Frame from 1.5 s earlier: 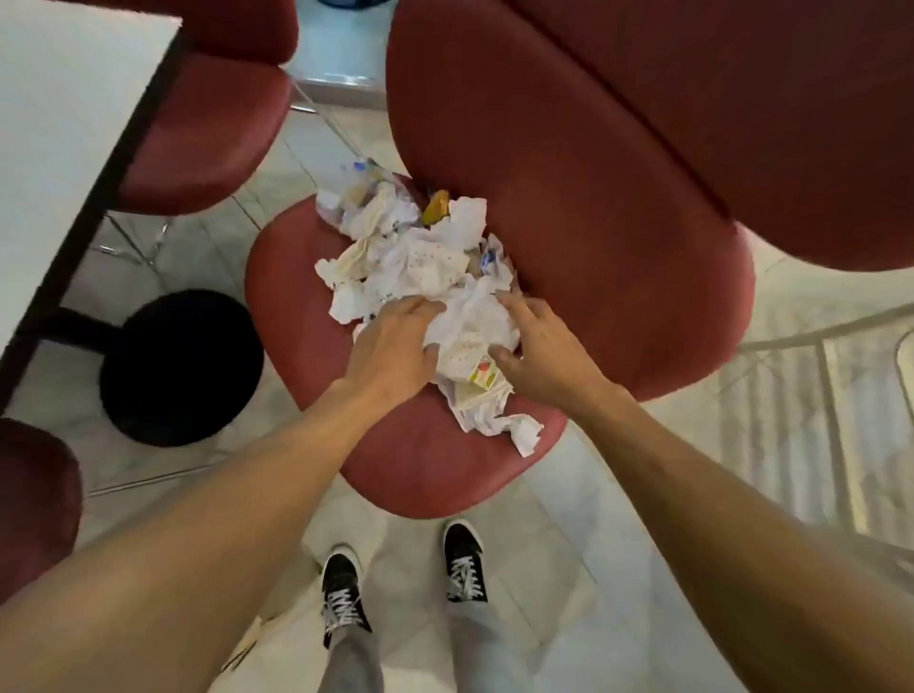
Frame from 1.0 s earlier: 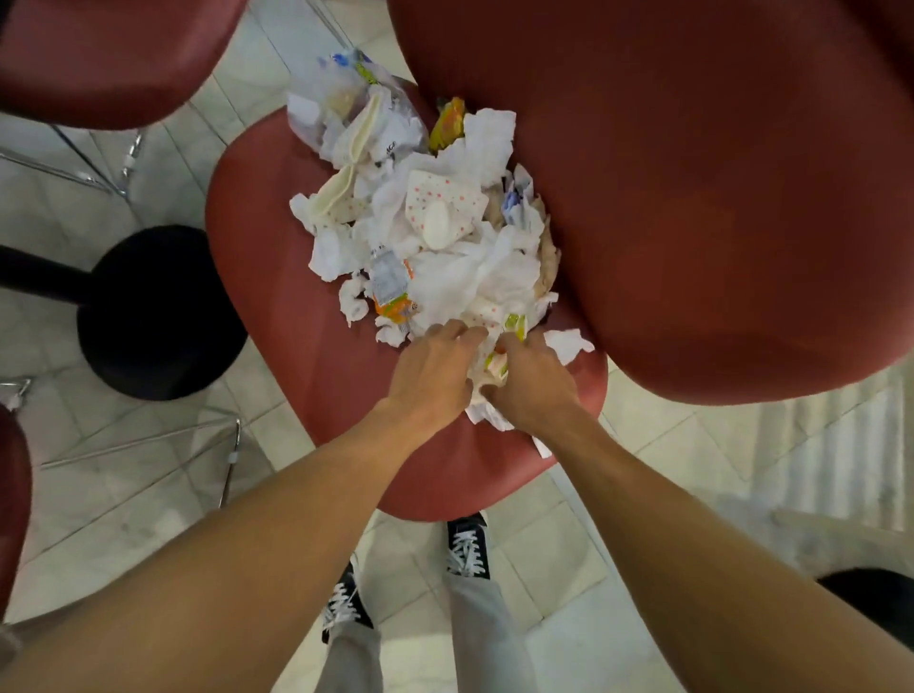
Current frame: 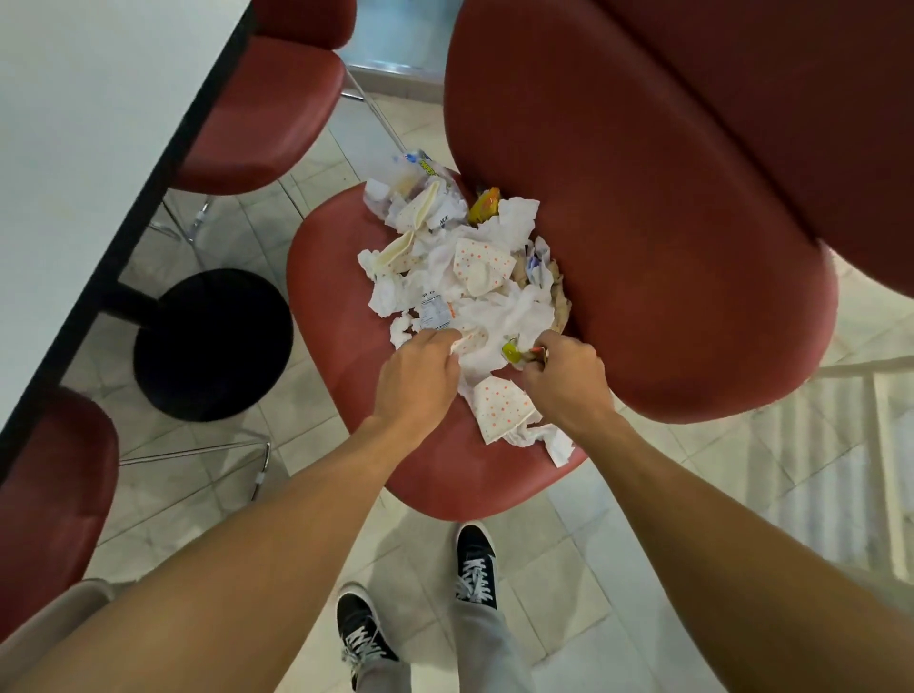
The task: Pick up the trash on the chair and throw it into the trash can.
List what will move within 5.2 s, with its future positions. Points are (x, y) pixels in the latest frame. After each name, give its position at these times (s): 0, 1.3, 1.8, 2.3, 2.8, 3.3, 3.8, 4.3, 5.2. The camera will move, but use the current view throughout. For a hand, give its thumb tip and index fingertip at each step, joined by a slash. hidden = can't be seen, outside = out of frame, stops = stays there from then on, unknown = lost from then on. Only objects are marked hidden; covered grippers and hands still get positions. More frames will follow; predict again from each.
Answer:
yellow-green wrapper: (520, 353) (200, 545) (182, 612) stops
small dotted paper piece: (467, 343) outside hidden hidden hidden hidden hidden hidden hidden
flattened dotted paper cup: (500, 407) (500, 407) (500, 407) (500, 407) (500, 407) (515, 414) (508, 409) (424, 413) (39, 685)
white tissue strip: (547, 440) (547, 440) (547, 440) (547, 440) (547, 440) (558, 380) (551, 390) (538, 357) (221, 522)
left hand: (450, 351)/(458, 329) outside outside (103, 604)/(98, 571) (428, 435)/(429, 406) (496, 408)/(525, 372) (502, 398)/(504, 379) (413, 414)/(403, 410) outside
right hand: (533, 361)/(536, 366) outside outside (208, 569)/(227, 515) (497, 449)/(505, 412) (557, 407)/(550, 361) (565, 393)/(553, 373) (525, 374)/(519, 346) (90, 626)/(87, 590)

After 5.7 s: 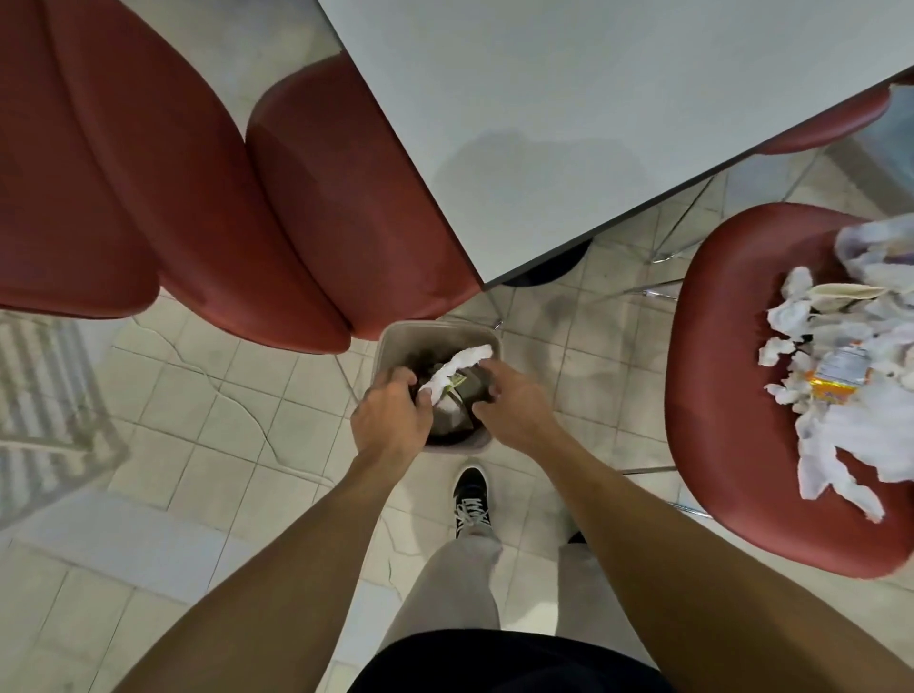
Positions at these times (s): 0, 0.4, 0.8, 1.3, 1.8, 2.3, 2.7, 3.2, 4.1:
white tissue strip: (457, 369) (424, 371) (424, 371) (424, 371) (424, 371) (424, 371) (424, 371) (424, 371) hidden
orange and silver snack wrapper: (840, 372) (840, 372) (840, 372) (840, 372) (854, 379) (882, 384) (860, 375) (659, 379) (405, 385)
large white tissue: (878, 429) (878, 429) (878, 429) (878, 429) outside outside outside (741, 371) (451, 367)
left hand: (426, 387)/(413, 379) (499, 378)/(491, 369) (686, 395)/(681, 382) (867, 387)/(860, 371) (854, 374)/(858, 349) (871, 363)/(870, 362) (836, 358)/(849, 359) (633, 363)/(637, 363) (408, 402)/(405, 396)
right hand: (484, 404)/(481, 358) (563, 401)/(570, 363) (769, 446)/(775, 414) outside (888, 402)/(891, 392) outside outside (731, 369)/(716, 374) (451, 386)/(444, 375)

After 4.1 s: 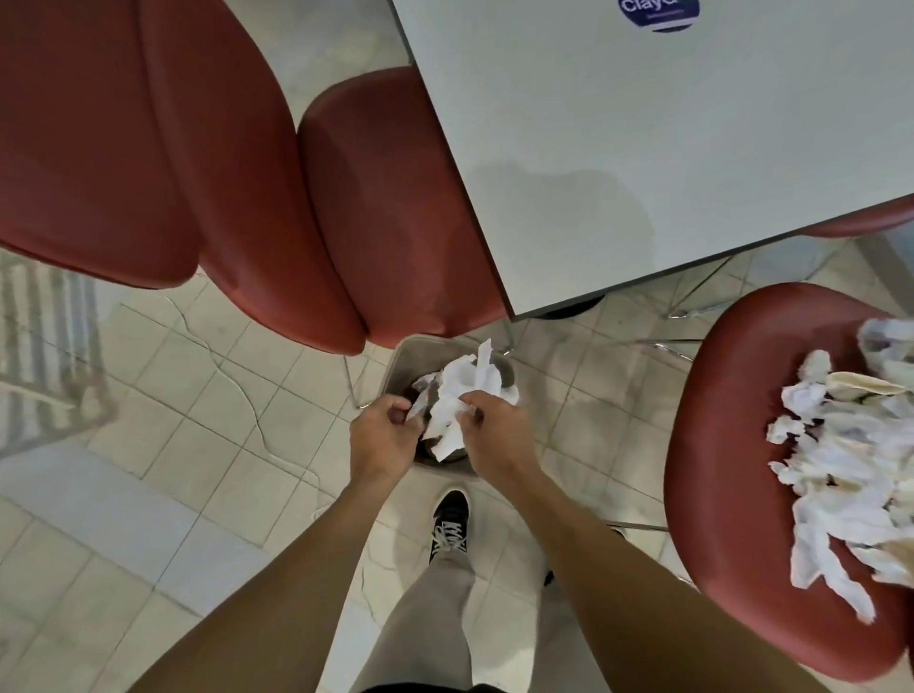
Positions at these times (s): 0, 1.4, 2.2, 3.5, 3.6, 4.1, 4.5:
orange and silver snack wrapper: (420, 403) (662, 426) hidden hidden hidden hidden hidden
large white tissue: (468, 393) (661, 444) hidden hidden hidden hidden hidden
red-dotted paper cup: outside outside outside (609, 395) (571, 392) (476, 430) hidden
crumpled white tissue: (865, 427) (865, 427) (884, 438) (510, 386) (477, 392) (442, 399) (442, 399)
left hand: (417, 419)/(416, 413) (888, 471)/(890, 454) outside (499, 406)/(507, 399) (463, 408)/(469, 398) (443, 418)/(445, 405) (555, 417)/(560, 405)
right hand: (464, 411)/(458, 398) outside outside (608, 414)/(604, 412) (570, 411)/(567, 408) (508, 429)/(514, 397) (644, 449)/(648, 418)

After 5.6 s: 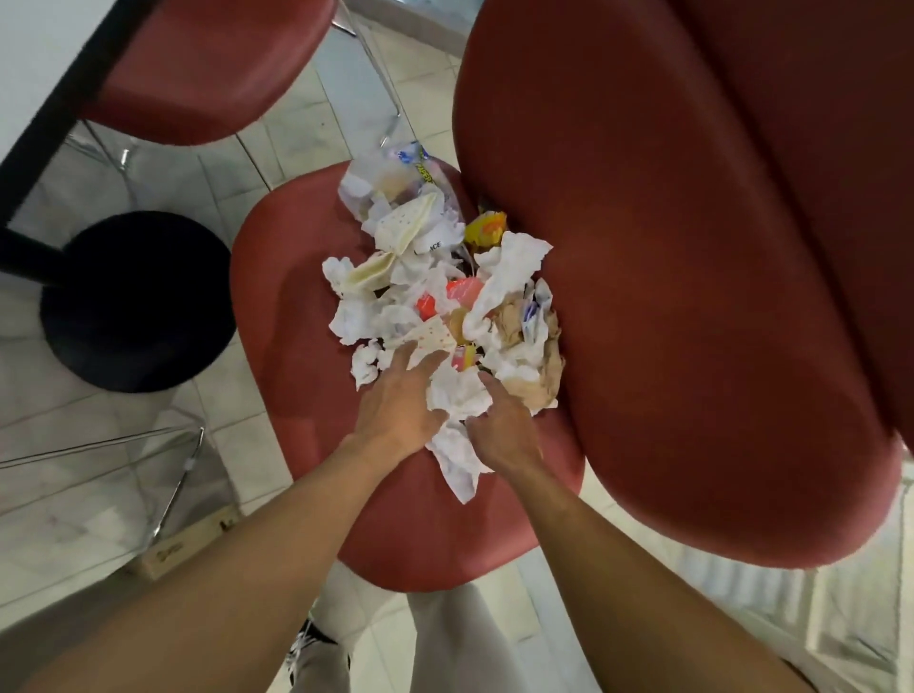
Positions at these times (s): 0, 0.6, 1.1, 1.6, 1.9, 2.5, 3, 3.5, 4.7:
small white tissue scrap: (446, 389) (409, 394) (277, 497) outside outside outside hidden hidden hidden
tiny white tissue scrap: (473, 391) (452, 390) (369, 438) (35, 651) outside hidden hidden hidden hidden
folded dotted paper cup: (428, 340) (428, 340) (428, 340) (428, 340) (428, 340) (428, 340) (428, 340) (428, 340) (436, 370)
twisted white tissue: hidden hidden hidden (506, 458) (506, 458) (506, 458) (506, 458) (506, 458) (473, 421)
left hand: (444, 411)/(444, 348) (398, 394)/(413, 379) (278, 464)/(297, 442) outside outside outside outside (341, 457)/(346, 422) (418, 384)/(422, 358)
right hand: (470, 421)/(476, 371) (464, 393)/(460, 378) (375, 438)/(382, 419) (22, 659)/(54, 633) outside outside (50, 658)/(82, 592) (399, 479)/(414, 442) (488, 448)/(484, 435)

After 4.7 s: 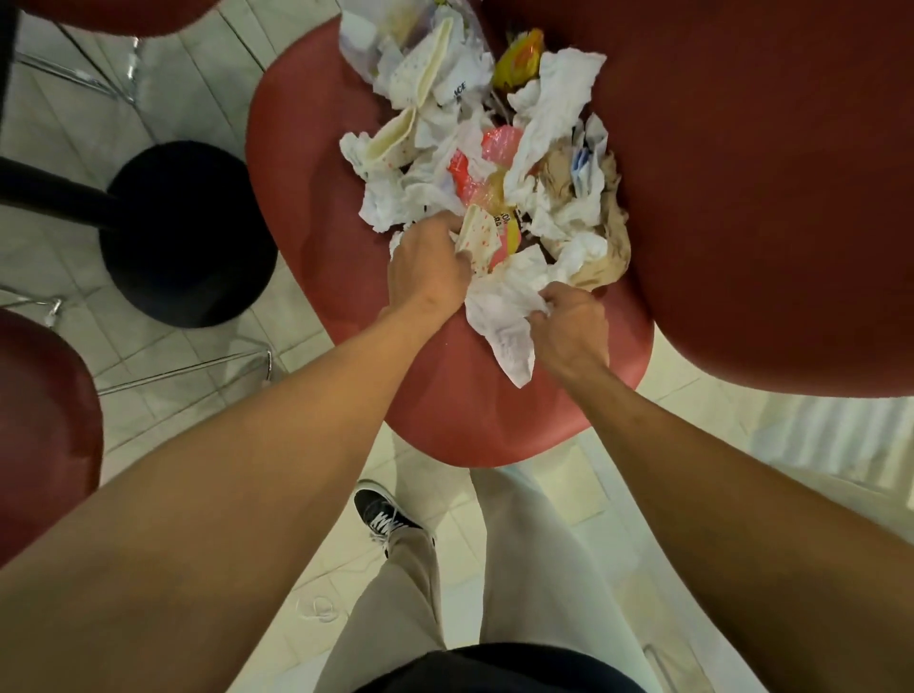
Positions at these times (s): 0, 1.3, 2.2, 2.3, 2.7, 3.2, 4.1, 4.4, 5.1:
folded dotted paper cup: (478, 237) (15, 658) hidden hidden hidden hidden hidden hidden hidden
twisted white tissue: (526, 290) (34, 615) (38, 667) (39, 673) outside hidden hidden hidden hidden
small crumpled tissue wad: hidden (425, 296) (425, 296) (425, 296) (425, 296) (425, 296) (423, 309) (399, 335) (196, 540)
short white tissue strip: hidden (497, 342) (497, 342) (497, 342) (497, 342) (497, 342) (478, 349) (433, 343) (198, 504)
left hand: (461, 251)/(461, 223) (17, 685)/(2, 675) outside (45, 677)/(26, 667) (206, 499)/(185, 474) (392, 315)/(385, 288) (404, 313)/(422, 308) (376, 340)/(395, 335) (152, 573)/(171, 554)
right hand: (546, 315)/(539, 303) (57, 632)/(66, 602) (66, 677)/(53, 620) (92, 648)/(82, 589) (296, 483)/(295, 428) (458, 350)/(460, 309) (491, 353)/(487, 356) (467, 351)/(454, 358) (241, 494)/(227, 501)

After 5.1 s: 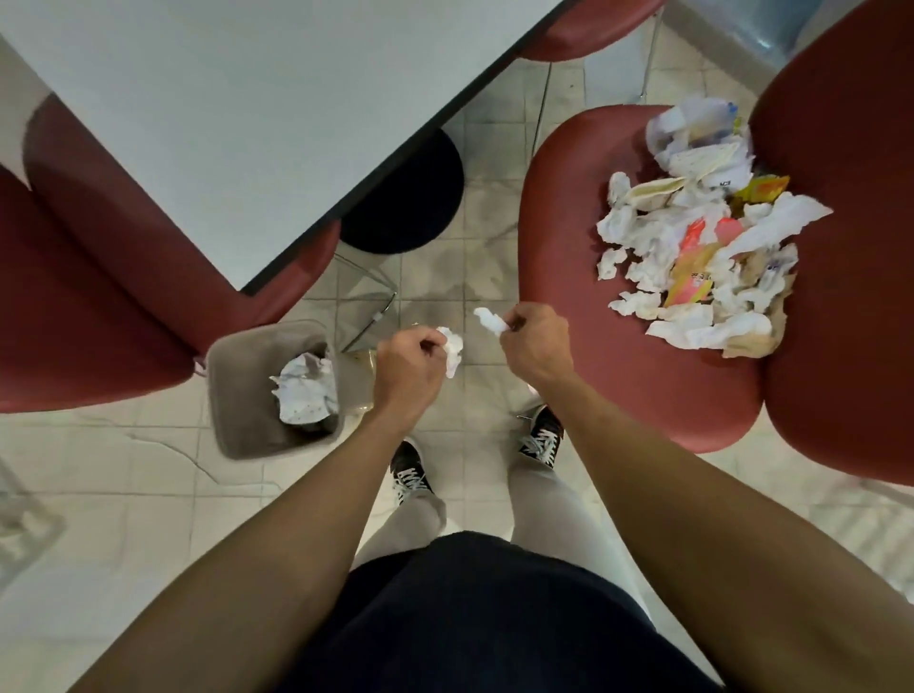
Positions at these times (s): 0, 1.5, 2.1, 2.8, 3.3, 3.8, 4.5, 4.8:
torn white tissue piece: (677, 330) (677, 330) (677, 330) (677, 330) (684, 347) (667, 327) (466, 316) (348, 351)
long torn white tissue strip: (711, 330) (711, 330) (711, 330) (711, 330) (715, 339) (706, 342) (544, 315) (423, 338)
left hand: (432, 349)/(447, 345) (244, 382)/(252, 372) (486, 295)/(494, 294) (689, 307)/(703, 299) (685, 333)/(699, 330) (662, 304)/(671, 303) (444, 301)/(456, 290) (317, 342)/(330, 327)
right hand: (513, 332)/(498, 332) (315, 361)/(320, 345) (556, 292)/(557, 280) (734, 333)/(744, 300) (714, 347)/(717, 340) (743, 345)/(735, 331) (593, 307)/(605, 261) (463, 317)/(464, 285)

